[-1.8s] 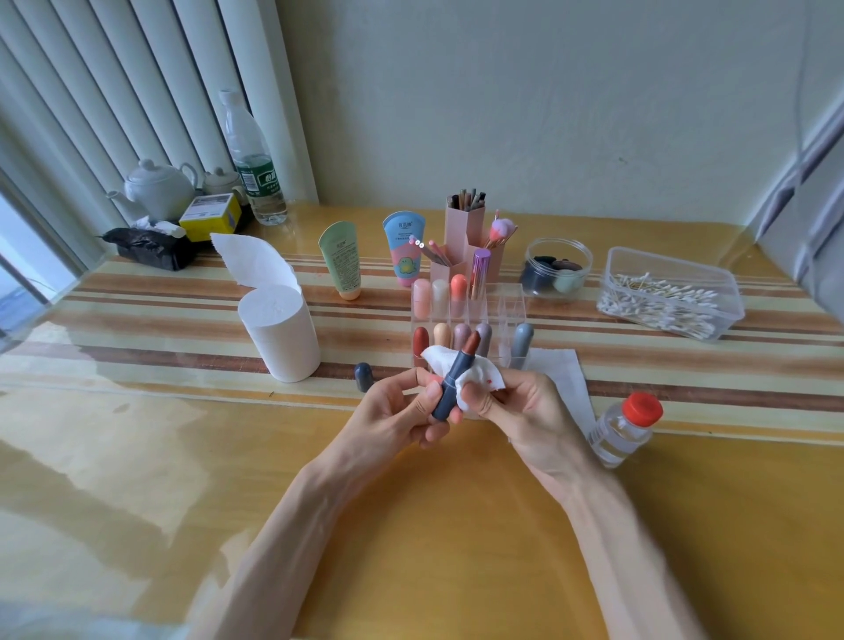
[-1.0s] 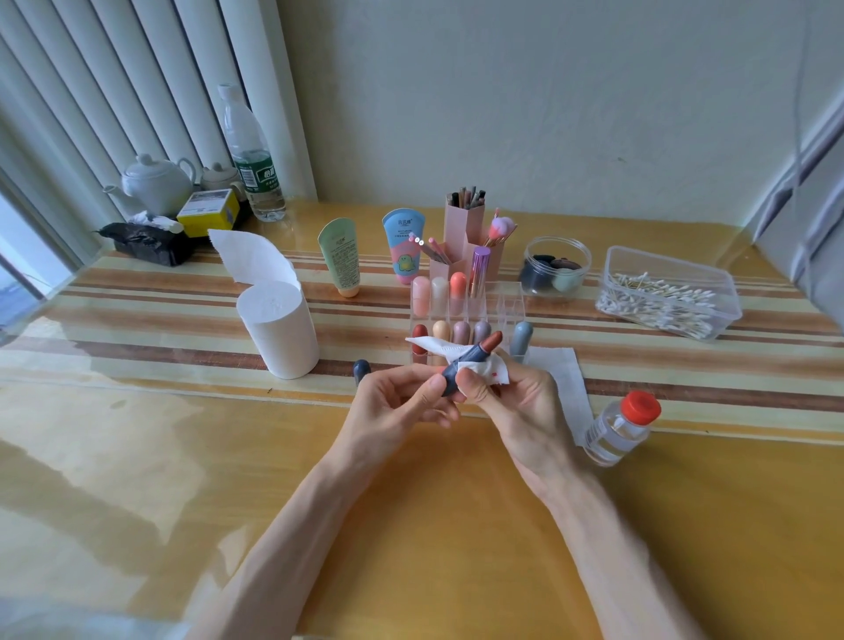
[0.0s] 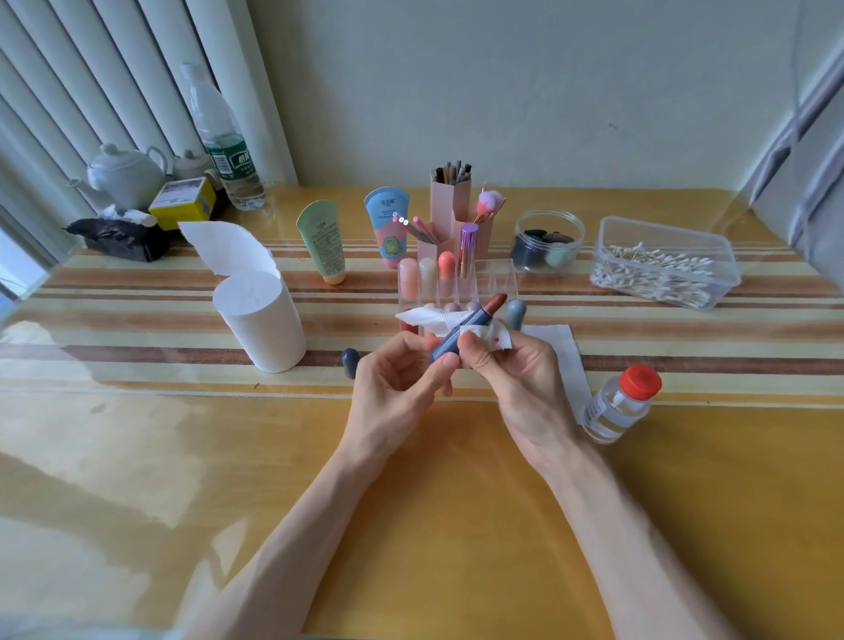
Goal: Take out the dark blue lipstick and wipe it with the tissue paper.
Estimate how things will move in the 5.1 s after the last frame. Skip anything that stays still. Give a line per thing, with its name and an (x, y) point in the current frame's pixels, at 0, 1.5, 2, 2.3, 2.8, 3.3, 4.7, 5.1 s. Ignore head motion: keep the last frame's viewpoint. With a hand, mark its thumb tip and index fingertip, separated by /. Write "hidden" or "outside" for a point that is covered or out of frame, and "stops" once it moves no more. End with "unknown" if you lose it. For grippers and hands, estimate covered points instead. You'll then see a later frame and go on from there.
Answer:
dark blue lipstick: (466, 329) (478, 311) (480, 310) (479, 312) (474, 311) stops
crumpled white tissue: (456, 327) (469, 309) (471, 311) (471, 309) (472, 313) (472, 311) stops
left hand: (451, 356)/(443, 357) (448, 331)/(464, 354) (457, 342)/(460, 336) (447, 335)/(463, 349) (460, 336)/(454, 344) (459, 340)/(453, 342) (469, 355)/(449, 348) (462, 350)/(456, 345)
right hand: (466, 336)/(451, 347) (473, 320)/(464, 329) (474, 321)/(463, 331) (476, 320)/(463, 324) (468, 321)/(463, 334) (470, 323)/(462, 330) (481, 316)/(473, 330) (480, 317)/(468, 328)

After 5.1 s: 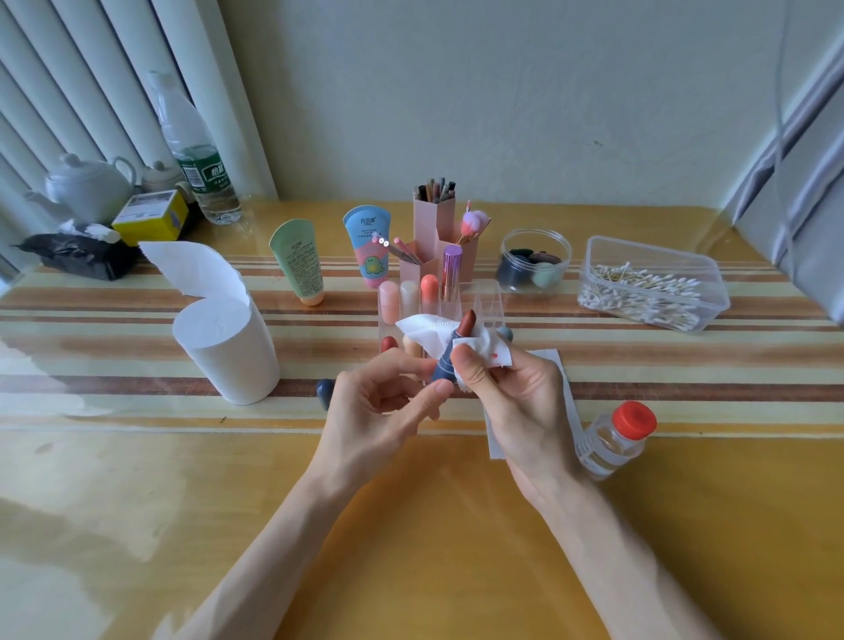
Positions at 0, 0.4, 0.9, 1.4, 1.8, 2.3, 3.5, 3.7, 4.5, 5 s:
dark blue lipstick: (454, 350) (431, 344) (373, 361) (378, 385) (350, 353) (356, 355) (354, 348) stops
dark blue lipstick cap: (324, 392) (324, 392) (324, 392) (324, 392) (324, 392) (324, 392) (389, 395) (397, 385) (393, 394) (400, 383)
crumpled white tissue: (455, 339) (462, 345) (448, 363) (462, 413) (460, 415) (454, 420) (451, 423) (445, 417) (435, 423) (440, 414)
left hand: (444, 386)/(437, 379) (433, 372)/(431, 365) (385, 384)/(387, 372) (387, 403)/(375, 388) (356, 372)/(340, 359) (368, 375)/(354, 361) (388, 411)/(386, 386) (400, 398)/(399, 375) (395, 403)/(399, 378) (374, 366)/(397, 414)
right hand: (463, 351)/(450, 362) (459, 353)/(454, 363) (458, 353)/(469, 395) (465, 387)/(514, 420) (461, 388)/(508, 410) (453, 394)/(499, 414) (436, 392)/(437, 381) (433, 386)/(426, 381) (417, 403)/(409, 387) (422, 390)/(418, 378)

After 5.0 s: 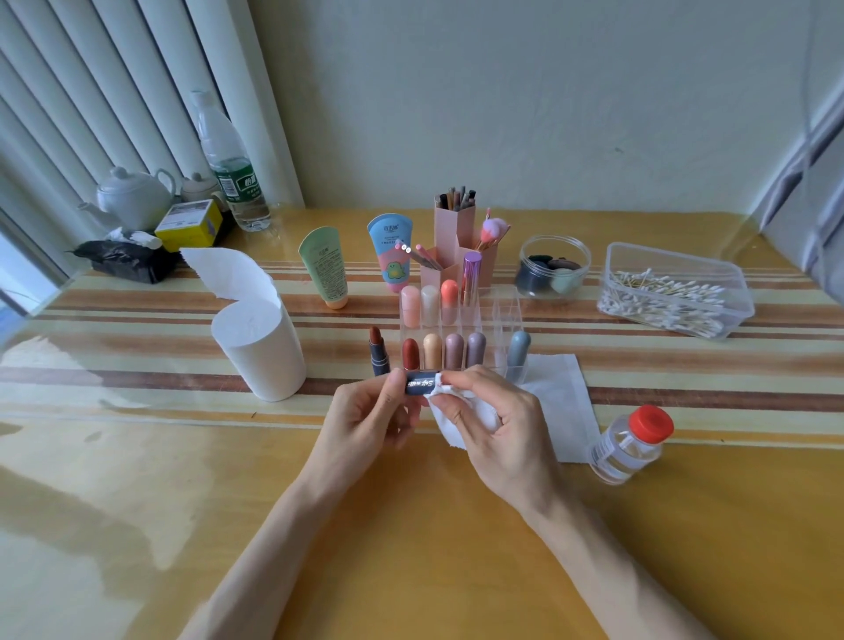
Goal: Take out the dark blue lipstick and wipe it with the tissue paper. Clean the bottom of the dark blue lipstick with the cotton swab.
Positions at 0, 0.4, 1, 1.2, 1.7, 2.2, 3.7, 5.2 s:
dark blue lipstick: (378, 352) (378, 352) (378, 352) (378, 352) (378, 352) (378, 352) (378, 352) (353, 343)
dark blue lipstick cap: (421, 383) (423, 379) (413, 387) (410, 386) (414, 385) (419, 385) (400, 396) (335, 393)
crumpled white tissue: (458, 414) (454, 418) (442, 435) (432, 442) (439, 428) (438, 430) (430, 474) (430, 474)
left hand: (396, 367)/(417, 414) (418, 383)/(425, 373) (406, 388)/(416, 383) (408, 387)/(412, 375) (406, 384)/(422, 382) (404, 382)/(420, 378) (409, 401)/(407, 387) (370, 359)/(363, 360)
right hand: (440, 391)/(437, 380) (443, 390)/(438, 376) (438, 400)/(426, 386) (431, 410)/(415, 392) (437, 396)/(426, 380) (440, 389)/(426, 377) (425, 420)/(436, 412) (470, 404)/(472, 401)

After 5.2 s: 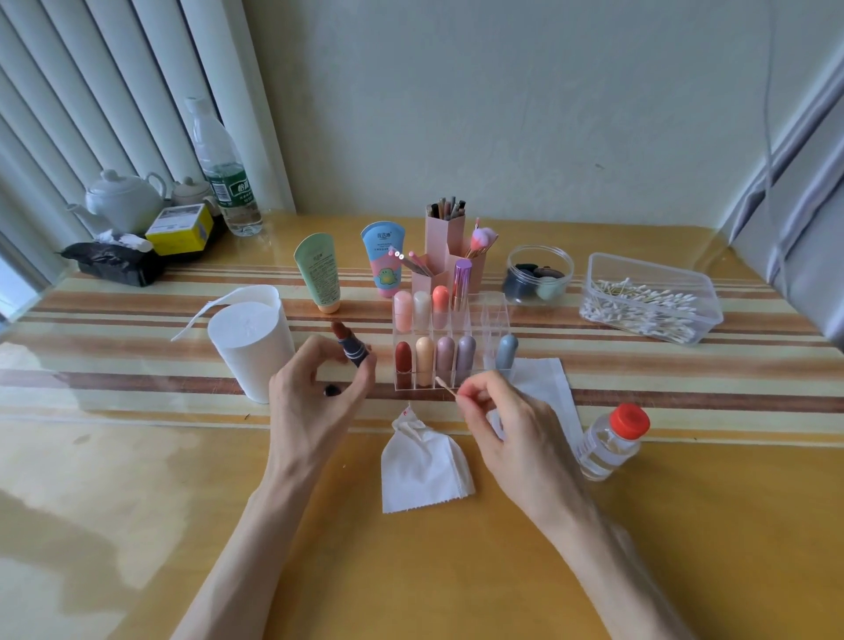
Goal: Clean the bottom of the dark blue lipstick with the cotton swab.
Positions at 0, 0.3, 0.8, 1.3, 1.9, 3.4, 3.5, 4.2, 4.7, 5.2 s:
dark blue lipstick: (351, 344) (379, 341) (418, 363) (418, 370) (419, 371) (410, 374) (411, 372) (413, 370) (411, 375) (409, 376)
cotton swab: (459, 395) (442, 366) (443, 382) (443, 388) (445, 390) (454, 393) stops
left hand: (366, 360)/(358, 361) (395, 372)/(394, 364) (424, 396)/(432, 380) (426, 405)/(439, 387) (417, 404)/(415, 395) (418, 401)/(406, 386) (419, 398)/(410, 389) (415, 394)/(427, 371) (416, 398)/(423, 377) (422, 399)/(419, 379)
right hand: (462, 403)/(464, 400) (447, 369)/(438, 364) (442, 379)/(438, 375) (444, 389)/(433, 378) (444, 391)/(434, 383) (449, 389)/(446, 391) stops

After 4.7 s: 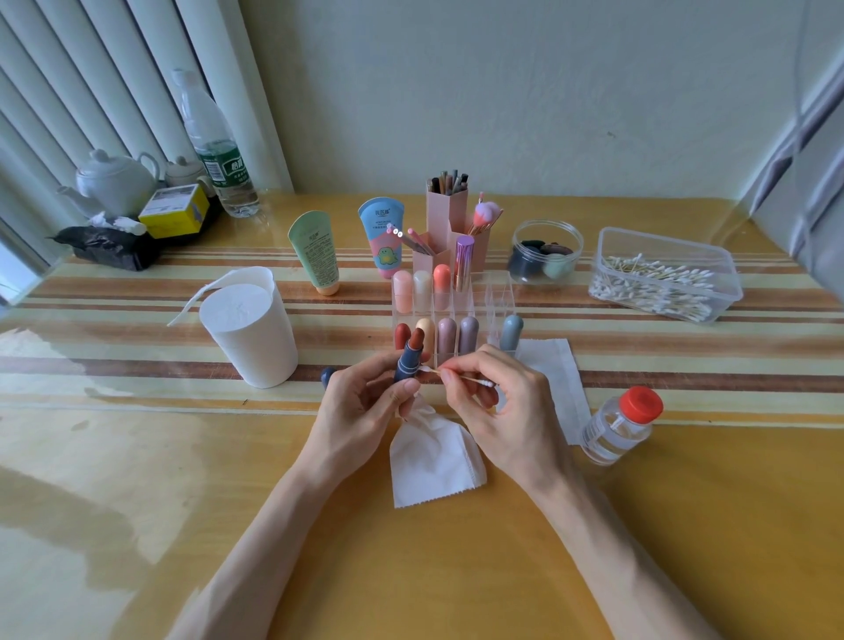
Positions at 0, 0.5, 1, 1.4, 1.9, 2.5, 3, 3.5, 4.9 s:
dark blue lipstick: (410, 358) (408, 359) (413, 362) (415, 361) (414, 359) (417, 357) (417, 356) (416, 361) (370, 341)
left hand: (415, 381)/(423, 360) (422, 382)/(419, 362) (422, 385)/(418, 370) (421, 384)/(421, 374) (429, 385)/(429, 364) (422, 380)/(433, 376) (420, 381)/(427, 370) (422, 384)/(433, 374) (383, 358)/(368, 341)
right hand: (450, 375)/(446, 373) (450, 374)/(447, 372) (447, 378)/(445, 377) (451, 376)/(448, 376) (454, 373)/(450, 372) (455, 371)/(453, 370) (456, 372)/(453, 371) (456, 372)/(452, 372) (468, 366)/(466, 361)

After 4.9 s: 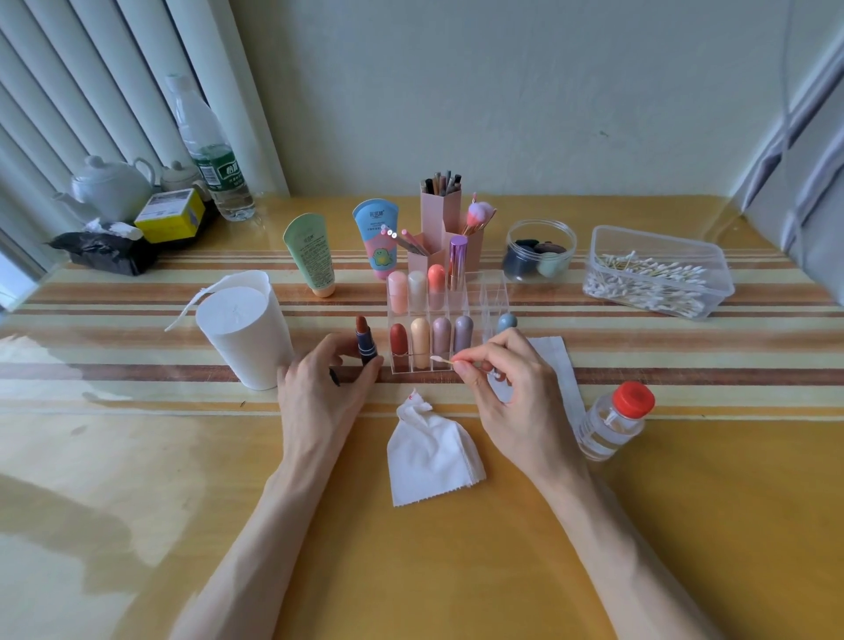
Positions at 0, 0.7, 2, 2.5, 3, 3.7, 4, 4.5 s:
dark blue lipstick cap: (334, 377) (330, 378) (381, 380) stops
cotton swab: (466, 367) (458, 365) (418, 393) (425, 387) (422, 388) (419, 391) (417, 395) (423, 388)
left hand: (379, 358)/(364, 342) (337, 389)/(326, 377) (383, 385)/(387, 366) (385, 384)/(391, 370) (384, 387)/(392, 373) (379, 383)/(387, 368) (383, 386)/(387, 368) (385, 387)/(391, 370)
right hand: (463, 364)/(461, 360) (466, 366)/(453, 354) (431, 390)/(424, 387) (437, 384)/(428, 379) (434, 385)/(427, 380) (433, 390)/(429, 387) (444, 404)/(428, 390) (442, 396)/(430, 385)

